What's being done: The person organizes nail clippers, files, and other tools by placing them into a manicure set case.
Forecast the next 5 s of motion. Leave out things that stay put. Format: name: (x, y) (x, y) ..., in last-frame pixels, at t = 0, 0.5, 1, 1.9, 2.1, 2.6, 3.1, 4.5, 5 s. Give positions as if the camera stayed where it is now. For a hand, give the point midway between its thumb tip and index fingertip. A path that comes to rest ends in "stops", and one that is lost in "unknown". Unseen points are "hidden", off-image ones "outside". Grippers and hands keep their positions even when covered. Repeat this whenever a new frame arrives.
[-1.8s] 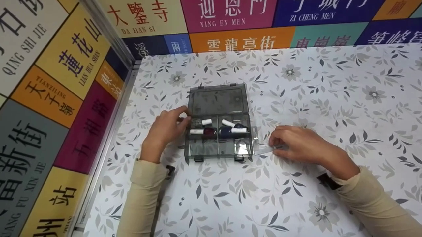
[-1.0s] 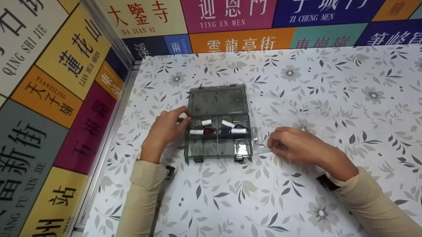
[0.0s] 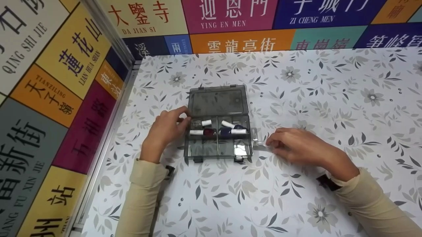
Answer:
flat silver nail file: (264, 148) (265, 148) (270, 144) (256, 138) (252, 137) (234, 138) (218, 142) (201, 149) (201, 149)
right hand: (275, 145) (276, 145) (278, 142) (268, 137) (264, 136) (246, 138) (231, 141) (215, 138) (226, 134)

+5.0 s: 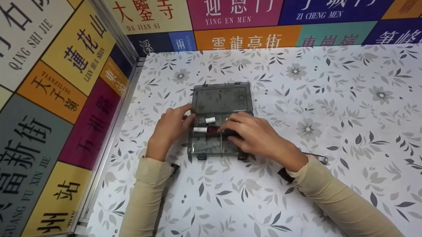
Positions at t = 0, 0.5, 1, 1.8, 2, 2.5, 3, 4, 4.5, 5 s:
small metal manicure tool: (277, 142) (277, 142) (277, 142) (277, 142) (277, 142) (275, 140) (276, 136) (252, 140) (241, 145) (229, 144)
right hand: (230, 132) (252, 125) (269, 125) (276, 137) (276, 138) (275, 136) (275, 133) (248, 139) (233, 142) (226, 143)

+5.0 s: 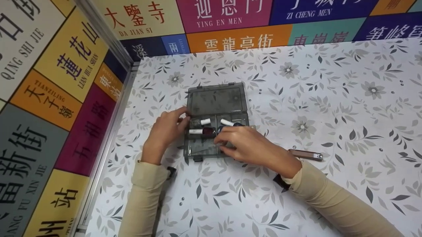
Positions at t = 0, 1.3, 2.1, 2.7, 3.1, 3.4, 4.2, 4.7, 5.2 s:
right hand: (221, 144) (217, 141) (246, 123) (262, 126) (263, 131) (263, 138) stops

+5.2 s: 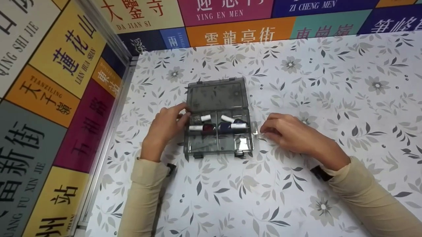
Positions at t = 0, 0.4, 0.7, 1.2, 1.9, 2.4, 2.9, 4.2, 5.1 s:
thin metal cuticle pusher: (264, 136) (265, 130) (263, 128) (256, 130) (235, 141) (221, 141) (216, 144) hidden hidden
right hand: (266, 132) (266, 126) (262, 125) (252, 129) (226, 140) (219, 141) (218, 141) (263, 119) (292, 139)

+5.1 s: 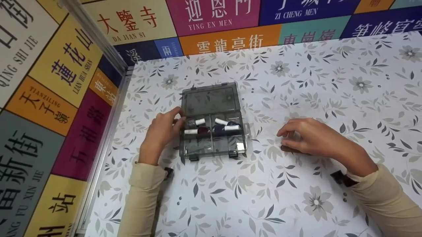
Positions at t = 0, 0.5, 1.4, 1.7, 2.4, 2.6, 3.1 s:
rose-gold nail clipper: (292, 150) (296, 148) (291, 143) (280, 139) (250, 134) (241, 134) (225, 139)
right hand: (283, 138) (293, 148) (290, 142) (278, 138) (248, 133) (240, 133) (225, 137)

